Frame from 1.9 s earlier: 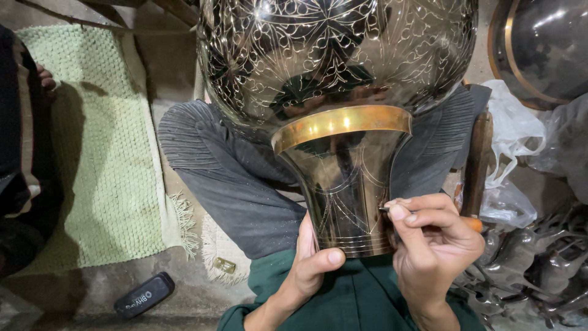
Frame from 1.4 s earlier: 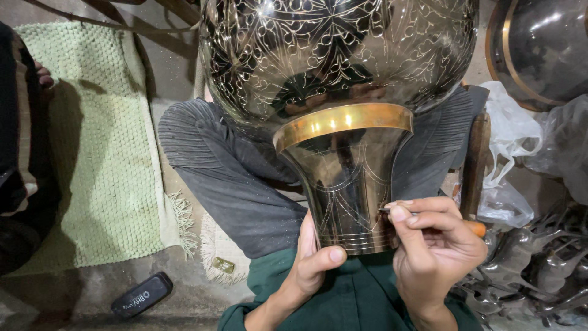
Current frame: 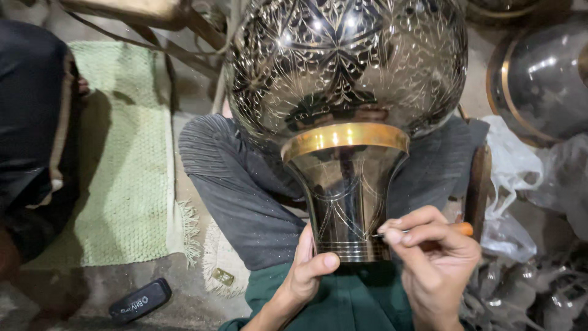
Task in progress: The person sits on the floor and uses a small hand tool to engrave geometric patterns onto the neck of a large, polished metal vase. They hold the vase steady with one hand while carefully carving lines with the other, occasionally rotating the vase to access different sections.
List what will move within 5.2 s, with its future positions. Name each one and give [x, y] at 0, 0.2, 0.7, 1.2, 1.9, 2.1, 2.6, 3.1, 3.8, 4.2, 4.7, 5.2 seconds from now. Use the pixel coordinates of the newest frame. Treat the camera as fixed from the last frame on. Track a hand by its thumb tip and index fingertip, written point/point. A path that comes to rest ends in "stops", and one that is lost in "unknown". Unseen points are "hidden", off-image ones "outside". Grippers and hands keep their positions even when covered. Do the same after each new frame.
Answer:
large engraved metal vase: [345, 97] [343, 93] [349, 90] [349, 90] [349, 84] [345, 84] [341, 84] [317, 87] [310, 94] [314, 95] [322, 94] [329, 94]
orange-handled engraving tool: [424, 232] [457, 220] [470, 192] [477, 181] [481, 92] [482, 69] [493, 88] [399, 149] [368, 154] [376, 159] [392, 163] [406, 170]
left hand: [334, 256]/[341, 215] [330, 260]/[340, 210] [273, 194]/[241, 154] [237, 129]/[216, 101] [231, 41]/[237, 16] [214, 68]/[232, 40] [215, 85]/[225, 66] [335, 264]/[317, 231] [327, 250]/[326, 240] [329, 249]/[328, 241] [331, 247]/[330, 241] [333, 246]/[329, 241]
right hand: [392, 234]/[402, 240] [427, 222]/[436, 228] [444, 193]/[452, 192] [454, 178]/[460, 168] [460, 71]/[436, 71] [470, 59]/[461, 67] [464, 75]/[469, 52] [358, 166]/[356, 155] [331, 167]/[320, 168] [335, 170]/[328, 169] [350, 173]/[346, 172] [362, 178]/[364, 176]

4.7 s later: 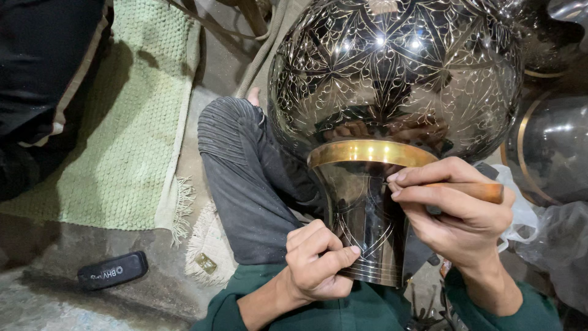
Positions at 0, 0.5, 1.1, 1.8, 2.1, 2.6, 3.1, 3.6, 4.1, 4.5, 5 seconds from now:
large engraved metal vase: [388, 106] [395, 107] [399, 107] [402, 106] [399, 107] [408, 109] [407, 107] [392, 106] [384, 108] stops
orange-handled engraving tool: [446, 188] [454, 198] [455, 206] [453, 214] [471, 203] [506, 204] [484, 213] [447, 200] [442, 202] [440, 202] [438, 198]
right hand: [395, 188]/[397, 186] [403, 196]/[410, 194] [407, 202]/[415, 204] [407, 213]/[417, 217] [424, 202]/[433, 197] [468, 200]/[478, 200] [453, 204]/[460, 204] [401, 185]/[410, 183] [395, 184]/[406, 188] [392, 183]/[403, 187] [390, 183]/[397, 185]

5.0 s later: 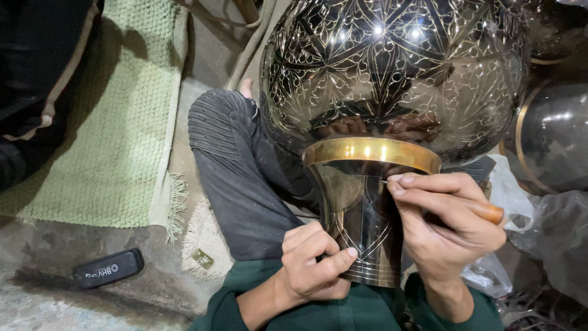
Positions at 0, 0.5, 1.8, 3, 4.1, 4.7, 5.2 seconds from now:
large engraved metal vase: [387, 103] [389, 102] [394, 106] [398, 108] [398, 107] [388, 105] [386, 107]
orange-handled engraving tool: [444, 199] [446, 194] [448, 193] [449, 201] [451, 213] [442, 209] [442, 210]
left hand: [346, 260]/[353, 251] [346, 261]/[354, 250] [349, 250]/[356, 249] [347, 247]/[354, 246] [341, 247]/[349, 246] [339, 250]/[347, 242] [338, 252]/[348, 242]
right hand: [392, 181]/[401, 184] [396, 187]/[402, 185] [402, 193]/[405, 194] [404, 209]/[413, 213] [418, 197]/[425, 204] [412, 195]/[425, 199] [413, 194]/[423, 201]

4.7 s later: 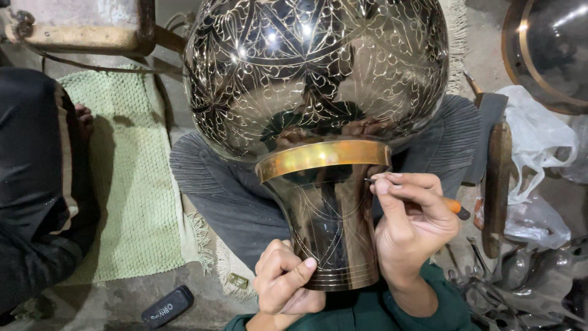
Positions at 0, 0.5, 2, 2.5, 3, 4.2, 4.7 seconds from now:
orange-handled engraving tool: [413, 194] [412, 195] [410, 208] [406, 219] [402, 232] [385, 200] [388, 195]
left hand: [314, 265]/[312, 259] [316, 266]/[313, 259] [316, 263]/[312, 261] [323, 272]/[312, 264] [319, 271]/[312, 264] [327, 273]/[322, 264] [326, 266]/[322, 267]
right hand: [379, 187]/[391, 189] [379, 186]/[390, 191] [372, 198]/[380, 210] [364, 209]/[375, 221] [361, 223]/[368, 232] [335, 188]/[341, 198] [346, 196]/[344, 200]

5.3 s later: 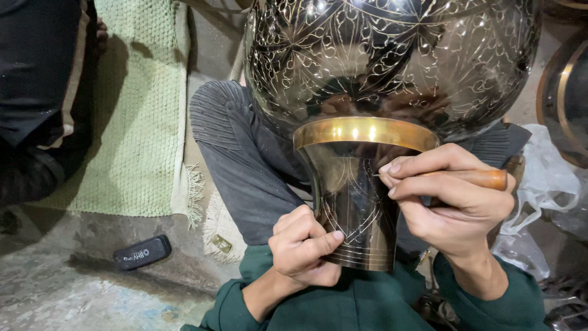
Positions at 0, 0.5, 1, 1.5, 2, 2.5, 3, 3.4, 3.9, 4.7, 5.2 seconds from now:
large engraved metal vase: [382, 85] [387, 81] [388, 80] [387, 78] [379, 75] stops
orange-handled engraving tool: [443, 177] [447, 178] [448, 178] [465, 178] [450, 189] [447, 188] [447, 188] [443, 191] [442, 194] [438, 205] [438, 202]
left hand: [337, 245]/[341, 234] [334, 234]/[337, 231] [333, 233]/[335, 230] [330, 234]/[333, 229] [325, 236]/[332, 230] [324, 239]/[332, 227] [328, 234]/[334, 228] [328, 240]/[333, 228] [332, 237]/[336, 228] stops
right hand: [392, 175]/[395, 181] [397, 181]/[401, 186] [400, 184]/[406, 191] [422, 168]/[434, 182] [412, 170]/[423, 183] [408, 169]/[415, 186] [410, 170]/[418, 185] [406, 171]/[414, 188] [404, 175]/[412, 192] [395, 189]/[402, 203] [392, 187]/[401, 201]

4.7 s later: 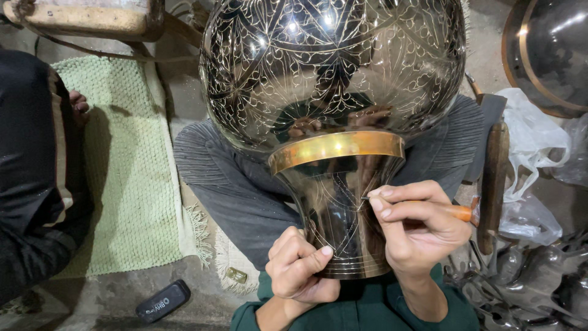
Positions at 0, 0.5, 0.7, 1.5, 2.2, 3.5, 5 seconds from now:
large engraved metal vase: [334, 98] [333, 96] [337, 97] [345, 91] [346, 92] [344, 91] [316, 104]
orange-handled engraving tool: [418, 206] [416, 203] [460, 177] [498, 131] [537, 83] [526, 90] [396, 182]
left hand: [331, 257]/[327, 250] [330, 257]/[326, 251] [327, 284]/[323, 254] [215, 40]/[224, 5] [217, 94]/[226, 85] [207, 100]/[207, 80] [331, 267]/[312, 281]
right hand: [376, 198]/[385, 210] [372, 197]/[382, 209] [422, 178]/[430, 189] [472, 83]/[440, 84] [495, 58]/[494, 40] [497, 71]/[499, 53] [349, 179]/[351, 175]

